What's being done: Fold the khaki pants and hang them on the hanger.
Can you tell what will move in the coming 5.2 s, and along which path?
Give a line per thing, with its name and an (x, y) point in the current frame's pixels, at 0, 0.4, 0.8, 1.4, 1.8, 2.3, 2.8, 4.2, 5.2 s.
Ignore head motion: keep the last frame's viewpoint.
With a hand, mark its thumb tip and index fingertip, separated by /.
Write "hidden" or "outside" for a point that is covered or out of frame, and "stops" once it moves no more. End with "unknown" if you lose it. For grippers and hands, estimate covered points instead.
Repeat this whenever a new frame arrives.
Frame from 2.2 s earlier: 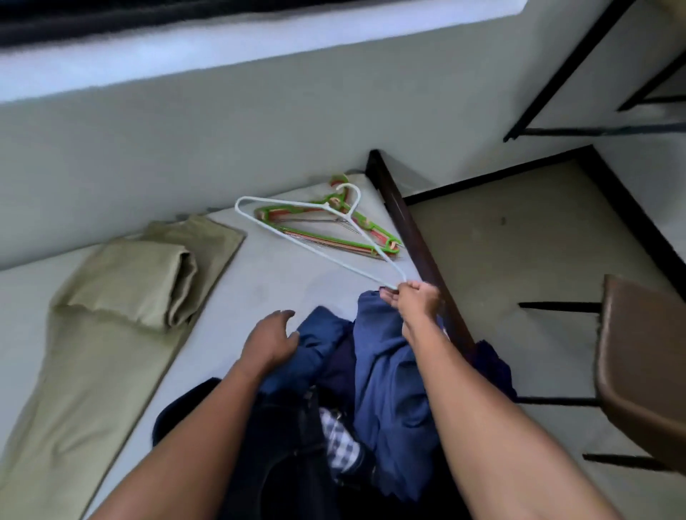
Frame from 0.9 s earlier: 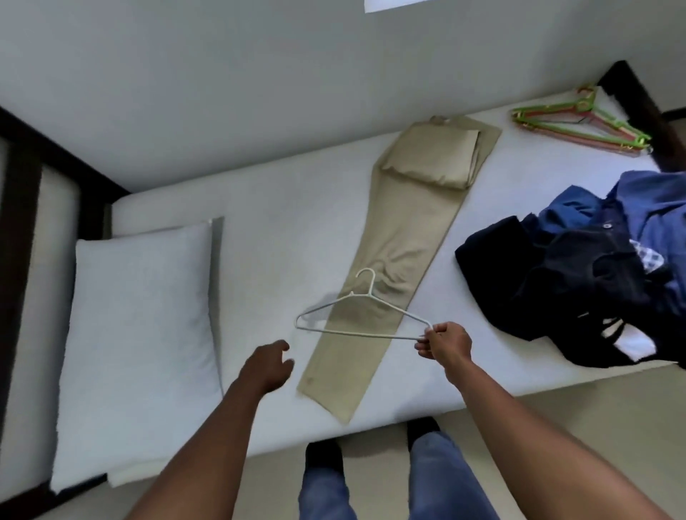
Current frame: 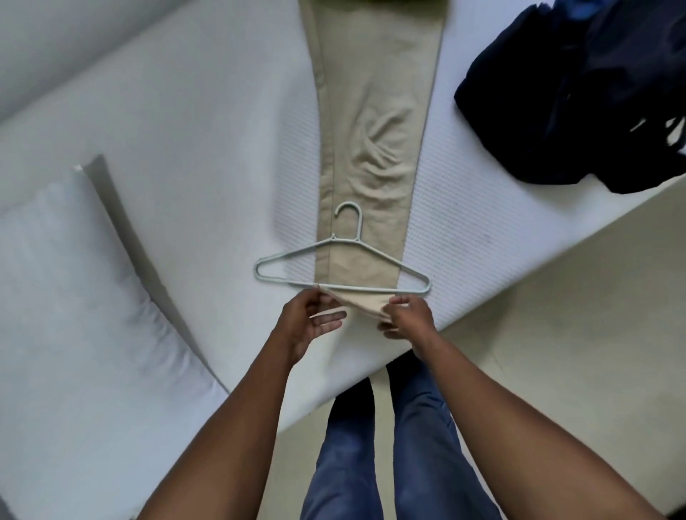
white plastic hanger: (345, 242) (345, 240) (342, 256) (341, 333) (365, 203) stops
khaki pants: (373, 123) (370, 138) (370, 133) (372, 137) (371, 137) (377, 75) (372, 56) (375, 37) (381, 39)
left hand: (320, 290)/(332, 302) (360, 286)/(361, 272) (359, 312)/(360, 276) (294, 389)/(286, 407) (332, 278)/(319, 263) (334, 230)/(322, 232) (340, 4)/outside (347, 94)/(354, 82) (357, 24)/(341, 17)
right hand: (383, 309)/(389, 305) (384, 248)/(382, 242) (364, 271)/(374, 263) (396, 312)/(395, 311) (383, 282)/(399, 273) (405, 235)/(411, 234) (413, 1)/(416, 8) outside (424, 61)/(425, 63)

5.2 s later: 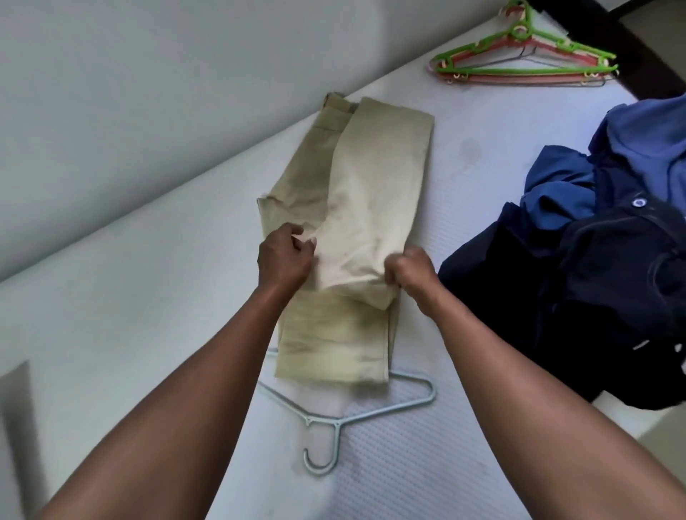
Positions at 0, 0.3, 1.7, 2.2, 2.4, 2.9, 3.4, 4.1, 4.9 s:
white plastic hanger: (327, 420) (327, 420) (327, 420) (323, 421) (328, 422) (318, 422) (318, 443) stops
khaki pants: (345, 236) (347, 237) (337, 264) (330, 267) (333, 261) (321, 277) (331, 284) (327, 331) (328, 339)
left hand: (312, 240)/(298, 229) (306, 296)/(305, 276) (277, 420)/(272, 427) (305, 427)/(308, 425) (311, 423)/(310, 424) (302, 424)/(305, 428) (289, 456)/(278, 447) (275, 514)/outside (254, 458)/(251, 451)
right hand: (386, 274)/(387, 276) (391, 271)/(395, 272) (358, 401)/(375, 412) (349, 417)/(342, 407) (325, 372)/(356, 354) (310, 417)/(325, 435) (379, 417)/(374, 418) (351, 503)/outside (384, 476)/(383, 484)

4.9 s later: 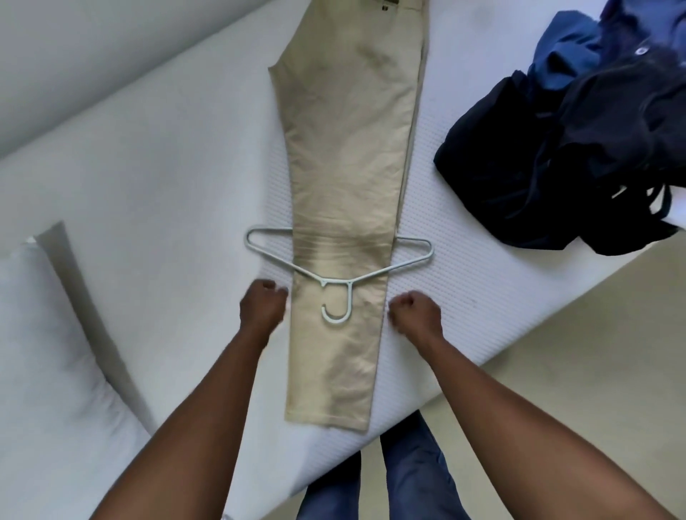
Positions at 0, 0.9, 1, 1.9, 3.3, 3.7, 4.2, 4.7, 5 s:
left hand: (285, 290)/(280, 290) (307, 249)/(305, 254) (307, 248)/(302, 255) (259, 326)/(252, 307) unknown
right hand: (394, 303)/(393, 311) (397, 251)/(397, 258) (397, 251)/(397, 260) (352, 312)/(353, 318) unknown

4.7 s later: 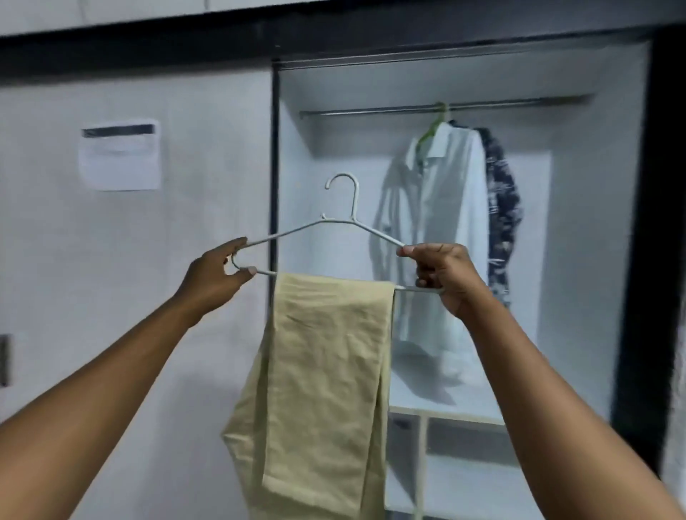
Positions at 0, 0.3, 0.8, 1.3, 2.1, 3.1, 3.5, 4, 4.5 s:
white plastic hanger: (339, 222) (468, 198) (617, 152) (620, 127) (578, 130) (565, 142) (559, 154) hidden hidden
khaki pants: (322, 397) (471, 348) (627, 298) (597, 250) (574, 211) (565, 237) (553, 239) (575, 244) hidden
left hand: (256, 269)/(249, 241) (414, 254)/(407, 231) (553, 211)/(548, 202) (588, 185)/(575, 169) (593, 173)/(573, 149) (577, 211)/(559, 190) (560, 305)/(558, 293) (512, 440)/(512, 424) outside
right hand: (405, 252)/(399, 256) (530, 217)/(528, 221) outside (670, 115)/(676, 117) (606, 111)/(607, 115) (596, 137)/(614, 129) (573, 275)/(575, 274) (554, 448)/(548, 440) outside

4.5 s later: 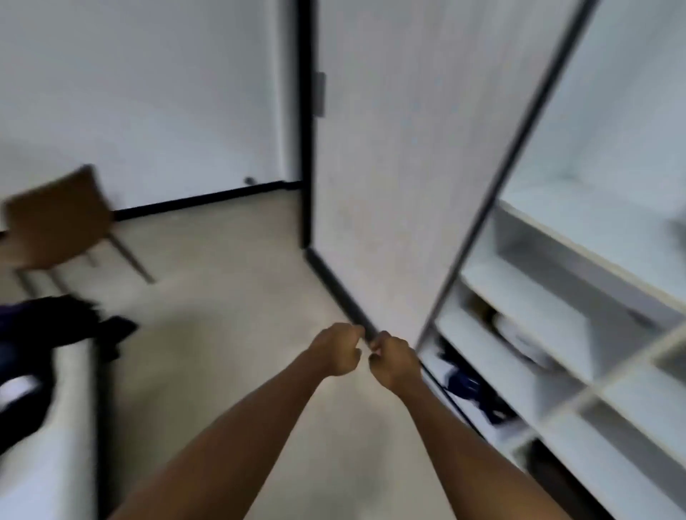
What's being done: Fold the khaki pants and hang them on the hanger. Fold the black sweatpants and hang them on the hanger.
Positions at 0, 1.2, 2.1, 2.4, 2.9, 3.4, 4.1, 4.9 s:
black sweatpants with white panels: (21, 397) (21, 397) (21, 397) (22, 379) outside outside outside outside
left hand: (355, 352)/(357, 339) outside outside outside outside outside outside unknown
right hand: (375, 358)/(374, 348) outside (12, 312)/(6, 326) outside outside outside outside unknown

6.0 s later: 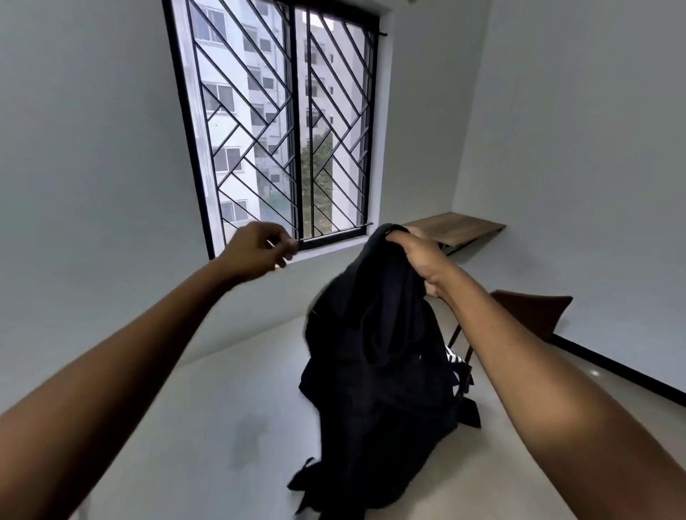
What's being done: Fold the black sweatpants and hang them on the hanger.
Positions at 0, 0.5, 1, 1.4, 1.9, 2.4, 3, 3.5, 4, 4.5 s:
black sweatpants with white panels: (375, 375) (382, 367) (336, 385) (318, 378) (311, 366) (317, 352) (334, 352) (320, 352) (315, 350) (326, 337)
left hand: (298, 243)/(292, 253) (336, 271)/(345, 276) (279, 269)/(292, 259) (269, 233)/(278, 254) (254, 213)/(242, 226) (247, 240)/(250, 210) (281, 218)/(266, 222) (317, 190)/(319, 202) (282, 237)/(274, 216) (266, 343)/(272, 366)
right hand: (382, 237)/(378, 246) (362, 241)/(363, 238) (442, 300)/(442, 283) (438, 274)/(423, 271) (401, 285)/(430, 294) (417, 217)/(418, 207) (389, 211)/(398, 216) (314, 212)/(330, 224) (344, 196)/(342, 191) (351, 156)/(349, 152)

